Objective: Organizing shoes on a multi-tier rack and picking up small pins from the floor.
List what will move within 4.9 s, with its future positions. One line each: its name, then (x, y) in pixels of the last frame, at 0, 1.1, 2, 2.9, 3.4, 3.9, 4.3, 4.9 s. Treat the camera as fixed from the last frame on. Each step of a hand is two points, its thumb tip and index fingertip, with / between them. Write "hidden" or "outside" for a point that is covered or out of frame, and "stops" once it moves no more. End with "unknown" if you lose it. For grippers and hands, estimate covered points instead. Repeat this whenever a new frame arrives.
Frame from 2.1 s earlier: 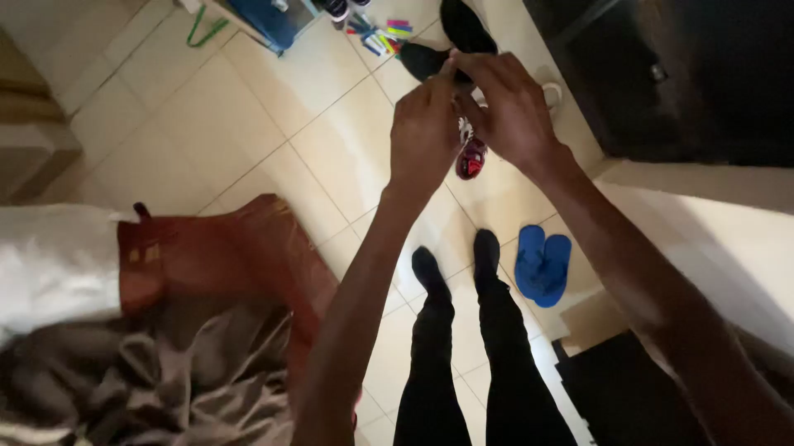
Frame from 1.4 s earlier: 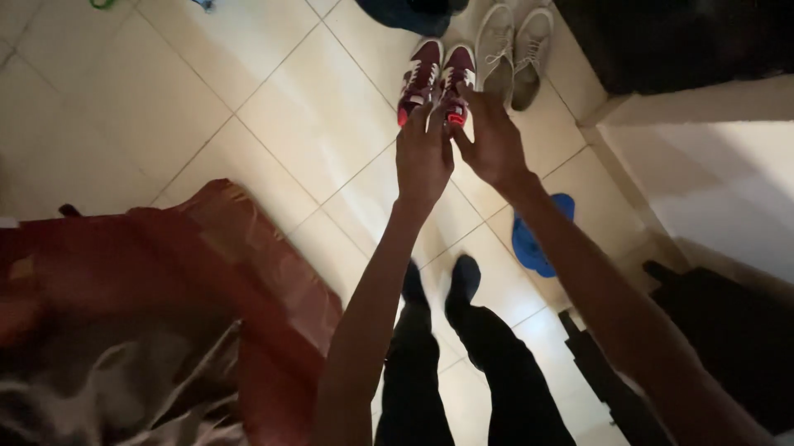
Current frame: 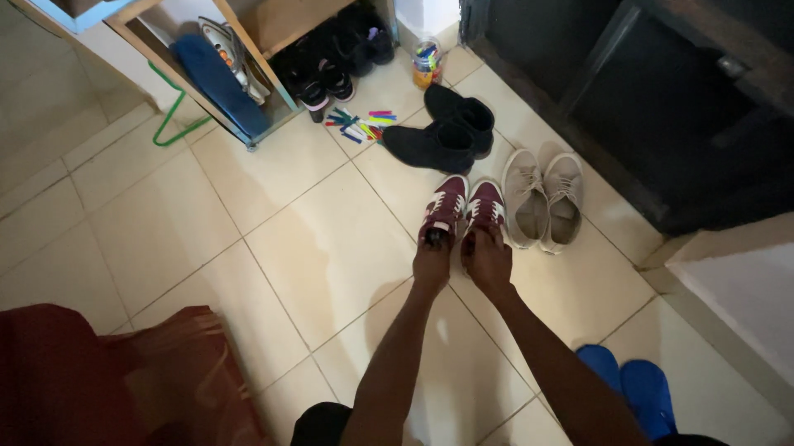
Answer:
maroon and white sneaker: (443, 211) (445, 214) (402, 80) outside outside outside outside outside
maroon and white sneaker: (484, 216) (483, 222) (496, 70) outside outside outside outside outside
left hand: (444, 253)/(450, 229) (450, 263)/(448, 250) (443, 224)/(452, 133) outside outside outside outside outside
right hand: (465, 249)/(475, 227) (462, 275)/(474, 259) (492, 216)/(502, 209) outside outside outside outside outside

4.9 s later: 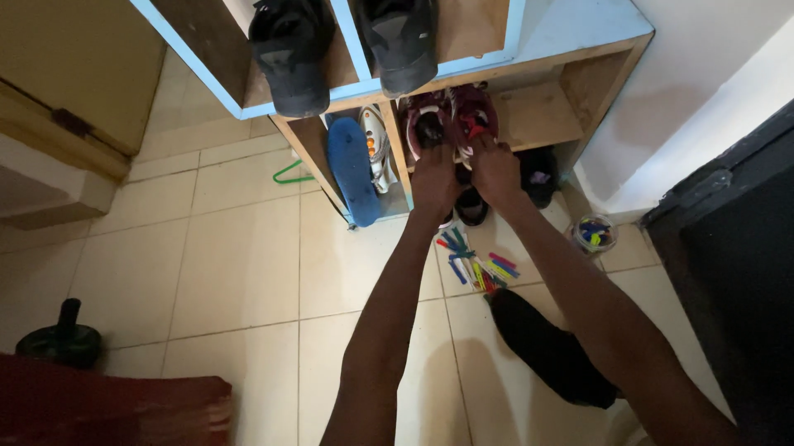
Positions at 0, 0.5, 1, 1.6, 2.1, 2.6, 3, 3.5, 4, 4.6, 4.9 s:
maroon and white sneaker: (427, 121) (425, 127) (444, 116) stops
maroon and white sneaker: (473, 118) (469, 122) (490, 113) stops
black ankle boot: (548, 347) (548, 347) (548, 347) (548, 347) (548, 347) (548, 347) (548, 347) (548, 347) (548, 347) (543, 332) (539, 323)
black ankle boot: (590, 310) (590, 310) (590, 310) (590, 310) (590, 310) (590, 310) (590, 310) (590, 310) (590, 310) (605, 320) (596, 319)
left hand: (460, 173)/(450, 149) (459, 179)/(448, 152) (513, 177)/(514, 159) (677, 261)/(699, 233) unknown
right hand: (479, 168)/(478, 144) (481, 173)/(480, 140) (520, 172)/(516, 145) (679, 255)/(696, 215) unknown

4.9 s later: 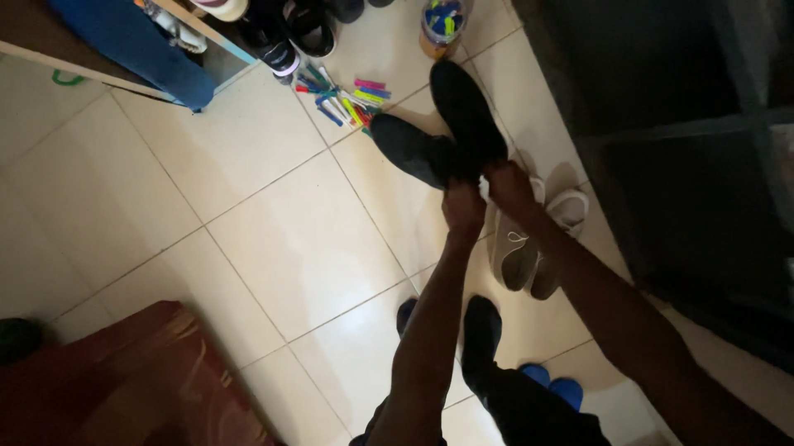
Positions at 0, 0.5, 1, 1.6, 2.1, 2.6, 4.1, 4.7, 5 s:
black ankle boot: (416, 151) (403, 125) outside outside outside outside outside stops
black ankle boot: (468, 113) (466, 116) outside outside outside outside outside stops
left hand: (475, 191)/(475, 182) (448, 232)/(450, 220) (409, 85)/(409, 36) unknown
right hand: (495, 184)/(487, 175) (500, 212)/(492, 194) (551, 43)/(546, 23) outside unknown

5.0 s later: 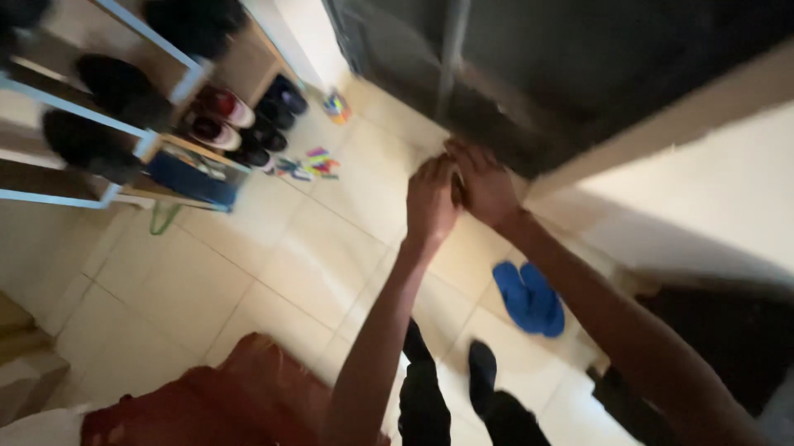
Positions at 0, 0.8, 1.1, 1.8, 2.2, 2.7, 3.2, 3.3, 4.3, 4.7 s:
beige lace-up sneaker: (443, 185) (435, 183) (437, 181) (440, 187) (425, 189) (381, 173) (301, 145) (291, 131) (270, 92) (261, 90)
beige lace-up sneaker: (464, 178) (460, 179) (460, 179) (464, 185) (449, 185) (407, 168) (328, 129) (319, 113) (294, 73) (281, 73)
left hand: (454, 184)/(454, 167) (458, 228)/(452, 209) (455, 225)/(449, 208) (450, 227)/(453, 221) (437, 231)/(440, 225) (400, 224)/(400, 218) (329, 185)/(327, 173) (322, 172)/(318, 162) (299, 122)/(293, 107) (296, 123)/(293, 109)
right hand: (457, 180)/(450, 144) (457, 228)/(460, 213) (457, 225)/(458, 211) (462, 225)/(465, 225) (449, 224)/(453, 227) (411, 216)/(411, 212) (353, 166)/(351, 161) (348, 146)/(347, 142) (326, 100)/(319, 96) (315, 108)/(307, 106)

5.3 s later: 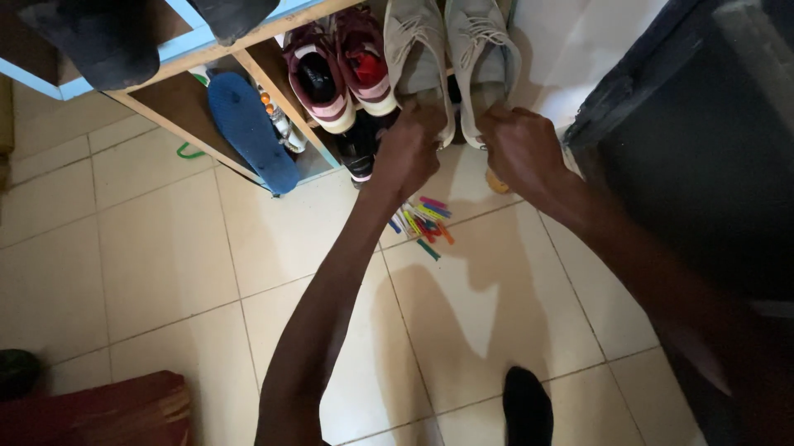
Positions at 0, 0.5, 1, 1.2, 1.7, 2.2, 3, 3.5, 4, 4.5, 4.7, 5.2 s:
beige lace-up sneaker: (418, 62) (422, 81) (431, 158) (438, 184) (448, 259) (468, 259) stops
beige lace-up sneaker: (481, 59) (488, 84) (491, 161) (493, 189) (489, 259) (508, 261) (498, 240) stops
left hand: (429, 151)/(439, 123) (440, 178)/(450, 166) (452, 257)/(467, 241) (455, 284)/(468, 269) (465, 338)/(475, 326) (479, 335)/(487, 323) (473, 255)/(474, 231) (378, 138)/(366, 69) unknown
right hand: (495, 145)/(490, 137) (494, 181)/(495, 171) (516, 253)/(506, 242) (511, 278)/(504, 269) (512, 336)/(501, 320) (520, 328)/(516, 320) (478, 254)/(474, 223) (390, 143)/(334, 22) unknown

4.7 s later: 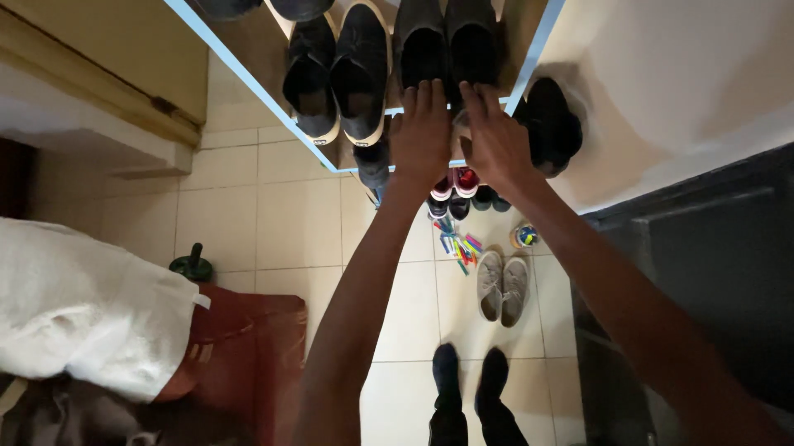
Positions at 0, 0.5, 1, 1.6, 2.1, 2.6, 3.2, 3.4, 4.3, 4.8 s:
dark grey loafer: (421, 47) (427, 54) (430, 70) (456, 149) (473, 214) (483, 231) (499, 199) (502, 185) (498, 154) (494, 153)
dark grey loafer: (473, 45) (480, 53) (492, 70) (520, 148) (524, 211) (524, 234) (533, 204) (535, 188) (530, 155) (526, 152)
left hand: (442, 124)/(436, 80) (445, 118)/(438, 101) (444, 166)/(447, 123) (483, 272)/(497, 249) (499, 315)/(510, 304) (499, 316)/(506, 304) (507, 271)/(515, 252) (506, 253)/(516, 233) (517, 212)/(509, 193) (516, 209)/(512, 193)
right hand: (463, 142)/(467, 85) (475, 131)/(478, 98) (479, 160)/(482, 132) (524, 270)/(533, 252) (529, 310)/(533, 303) (518, 313)/(522, 305) (532, 267)/(533, 258) (535, 251)/(536, 239) (527, 212)/(532, 195) (514, 208)/(527, 185)

